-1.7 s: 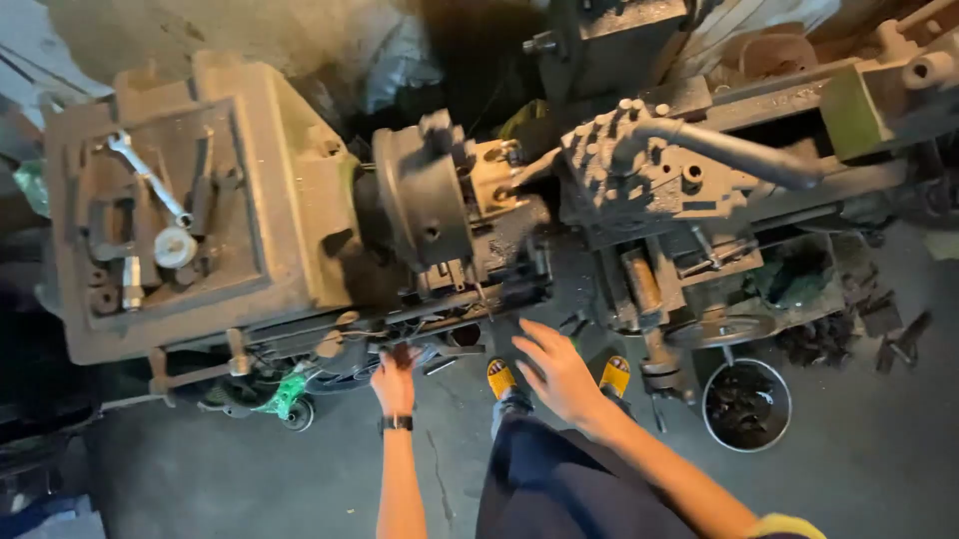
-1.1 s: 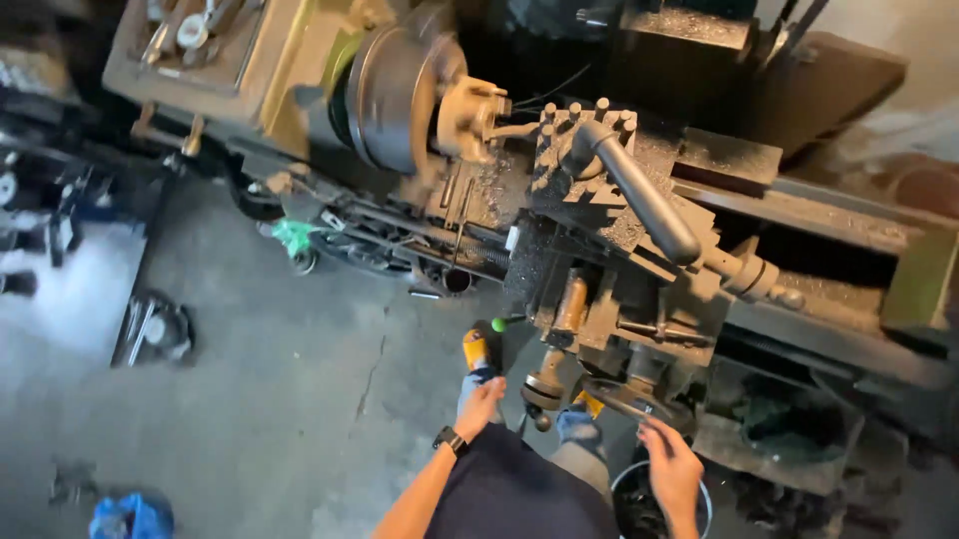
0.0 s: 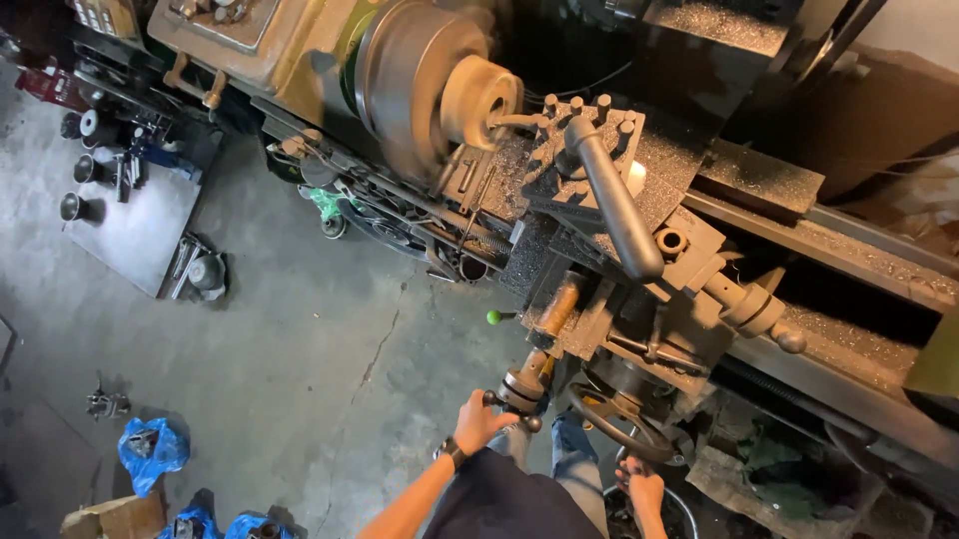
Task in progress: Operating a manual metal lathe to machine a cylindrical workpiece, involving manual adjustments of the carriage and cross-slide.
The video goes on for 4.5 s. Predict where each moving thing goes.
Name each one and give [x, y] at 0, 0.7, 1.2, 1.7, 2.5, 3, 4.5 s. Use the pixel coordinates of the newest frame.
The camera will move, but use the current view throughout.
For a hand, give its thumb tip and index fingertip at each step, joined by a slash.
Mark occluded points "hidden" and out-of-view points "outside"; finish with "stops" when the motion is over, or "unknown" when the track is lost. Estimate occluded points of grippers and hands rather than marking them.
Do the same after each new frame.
carriage handwheel: [620, 424] [618, 430] [628, 400] [618, 403] [615, 430] stops
left hand: [518, 417]/[486, 408] [532, 429]/[540, 433] [550, 436]/[548, 429] [506, 412]/[495, 408] [505, 391]/[481, 401] [512, 416]/[525, 398] [519, 412]/[509, 411]
right hand: [631, 459]/[623, 465] [611, 455]/[608, 466] [593, 374]/[603, 393] [622, 414]/[620, 409] [626, 450]/[621, 441] [638, 465]/[618, 478] [654, 445]/[669, 443]

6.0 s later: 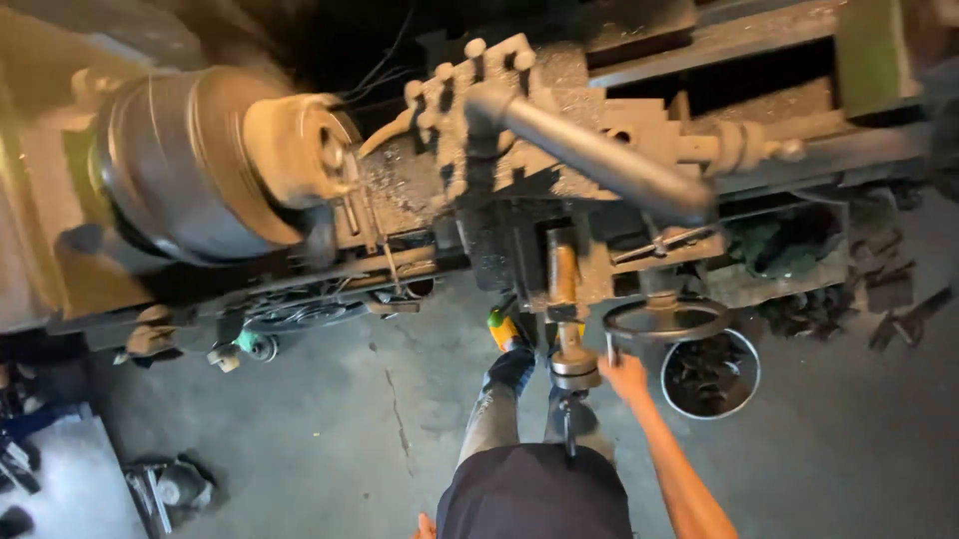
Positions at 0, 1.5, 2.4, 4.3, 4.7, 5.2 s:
brass-colored metal cylinder: [562, 269] [562, 269] [562, 269] [562, 269] [586, 272] [570, 254]
left hand: [418, 507]/[433, 520] [325, 388]/[339, 395] [344, 380]/[359, 390] [316, 405]/[327, 402] [100, 174]/[111, 150] [219, 40]/[203, 24]
right hand: [609, 357]/[621, 368] [591, 261]/[610, 249] [739, 217]/[768, 182] unknown

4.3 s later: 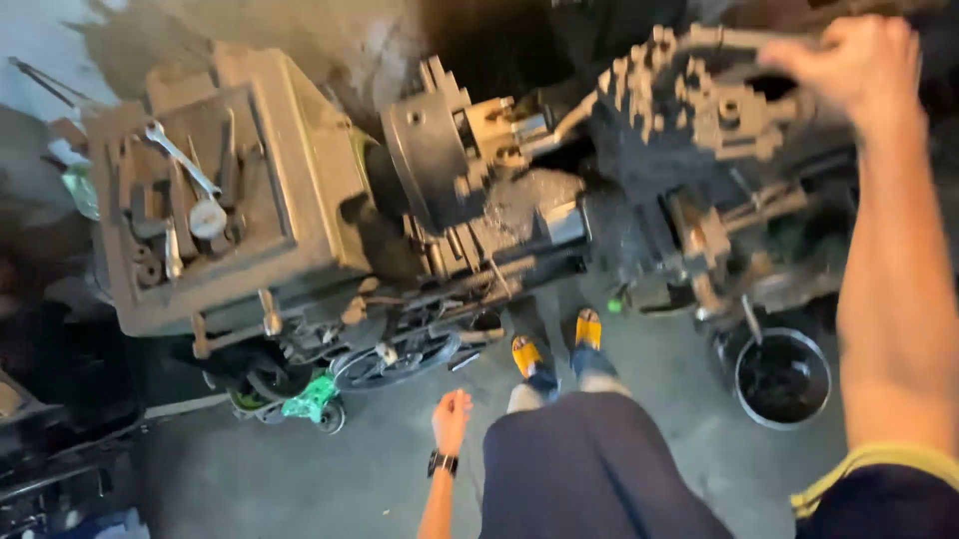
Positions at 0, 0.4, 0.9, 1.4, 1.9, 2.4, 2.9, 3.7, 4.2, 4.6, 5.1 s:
brass-colored metal cylinder: [694, 240] [710, 223] [676, 228] [675, 227] [717, 252] [480, 76] [432, 50] [531, 297] [504, 252] [512, 244] [512, 244]
round lathe chuck: [430, 157] [430, 157] [427, 156] [441, 143] [436, 83] [444, 153] [430, 152] [420, 138] [420, 138] [418, 143] [441, 149]
studded metal hub workpiece: [496, 135] [496, 135] [472, 152] [478, 146] [498, 126] hidden hidden [493, 133] stops
left hand: [464, 390]/[470, 391] [453, 104]/[449, 95] [438, 68]/[418, 64] [435, 67]/[419, 52] [459, 53]/[446, 17] [438, 229]/[430, 215] [440, 212]/[428, 211] [527, 314]/[533, 312] [515, 258]/[510, 261] [487, 297]/[489, 311] [391, 355]/[406, 346]

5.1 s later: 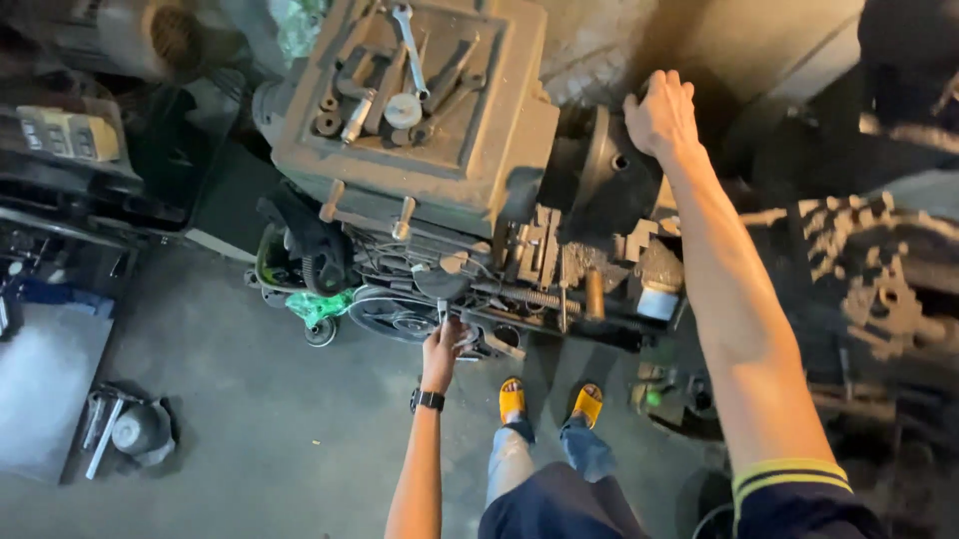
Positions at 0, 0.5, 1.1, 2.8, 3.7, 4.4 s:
cross-slide crank with dial: [747, 474] [747, 474] [747, 474] [733, 472] [708, 463] [693, 473]
carriage handwheel: [828, 471] [828, 471] [828, 471] [799, 470] [750, 463] [779, 461]
lathe carriage with tool post: [847, 240] [847, 240] [847, 240] [822, 236] [754, 224] [792, 228]
small metal switch lever: [444, 311] [472, 304] hidden hidden hidden hidden
left hand: [446, 325]/[461, 325] [472, 305]/[486, 308] [777, 511]/[716, 471] [791, 520]/[786, 536] [750, 509]/[749, 509] [677, 498]/[678, 508]
right hand: [632, 100]/[647, 104] [629, 396]/[627, 384] [859, 509]/[860, 503] [753, 484]/[738, 496] [745, 482]/[729, 461] [820, 502]/[825, 515]

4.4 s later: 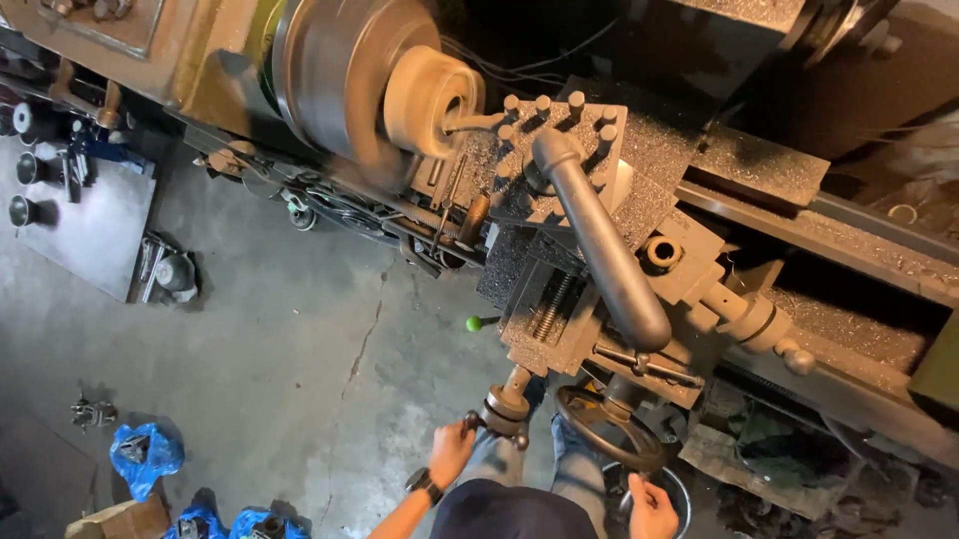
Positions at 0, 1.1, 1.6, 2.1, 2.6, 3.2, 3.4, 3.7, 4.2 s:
carriage handwheel: [610, 427] [607, 427] [610, 426] [610, 428] [610, 423] [614, 419] [618, 424] [639, 435] [622, 429]
lathe carriage with tool post: [557, 162] [551, 167] [551, 165] [549, 169] [552, 161] [559, 154] [588, 138] [638, 165] [613, 174]
small metal switch lever: hidden hidden hidden hidden hidden hidden hidden [285, 209] [264, 216]
left hand: [473, 430]/[467, 439] [518, 424]/[494, 403] [493, 452]/[511, 399] [500, 457]/[512, 420] [500, 449]/[498, 402] [483, 442]/[475, 393] [394, 346]/[395, 347] [302, 223]/[310, 220] [266, 302]/[309, 312]
right hand: [635, 476]/[638, 489] [643, 439]/[663, 457] [646, 450]/[651, 452] [645, 449]/[653, 451] [649, 438]/[651, 440] [655, 431]/[648, 421] [670, 444]/[664, 447] [627, 478]/[634, 487] [609, 429]/[632, 444]

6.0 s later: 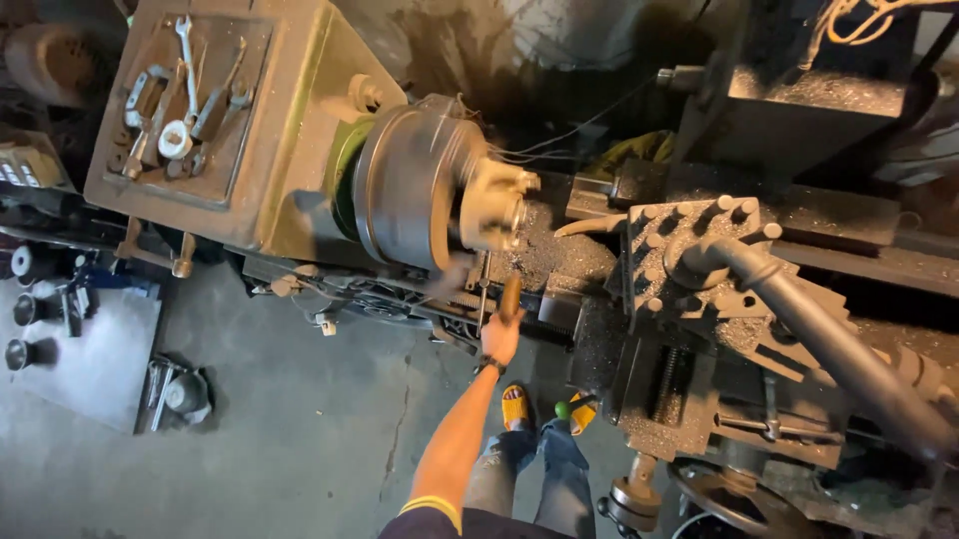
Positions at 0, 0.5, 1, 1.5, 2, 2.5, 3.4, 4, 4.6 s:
brass-colored metal cylinder: [509, 296] [558, 462] [647, 513] [646, 508] outside outside outside [569, 393] [321, 88]
round lathe chuck: [420, 187] [420, 187] [420, 187] [423, 191] [419, 188] [427, 191] [417, 182] [452, 193] [516, 217]
studded metal hub workpiece: [496, 205] [496, 205] [496, 205] [498, 203] [496, 199] [500, 207] [502, 203] [524, 207] hidden
left hand: [520, 324]/[508, 328] [553, 492]/[536, 482] [519, 458]/[534, 435] [450, 105]/[442, 62] [502, 76]/[468, 101] [464, 198]/[442, 212] [402, 293]/[436, 249] [381, 284]/[401, 283] [439, 249]/[430, 232]

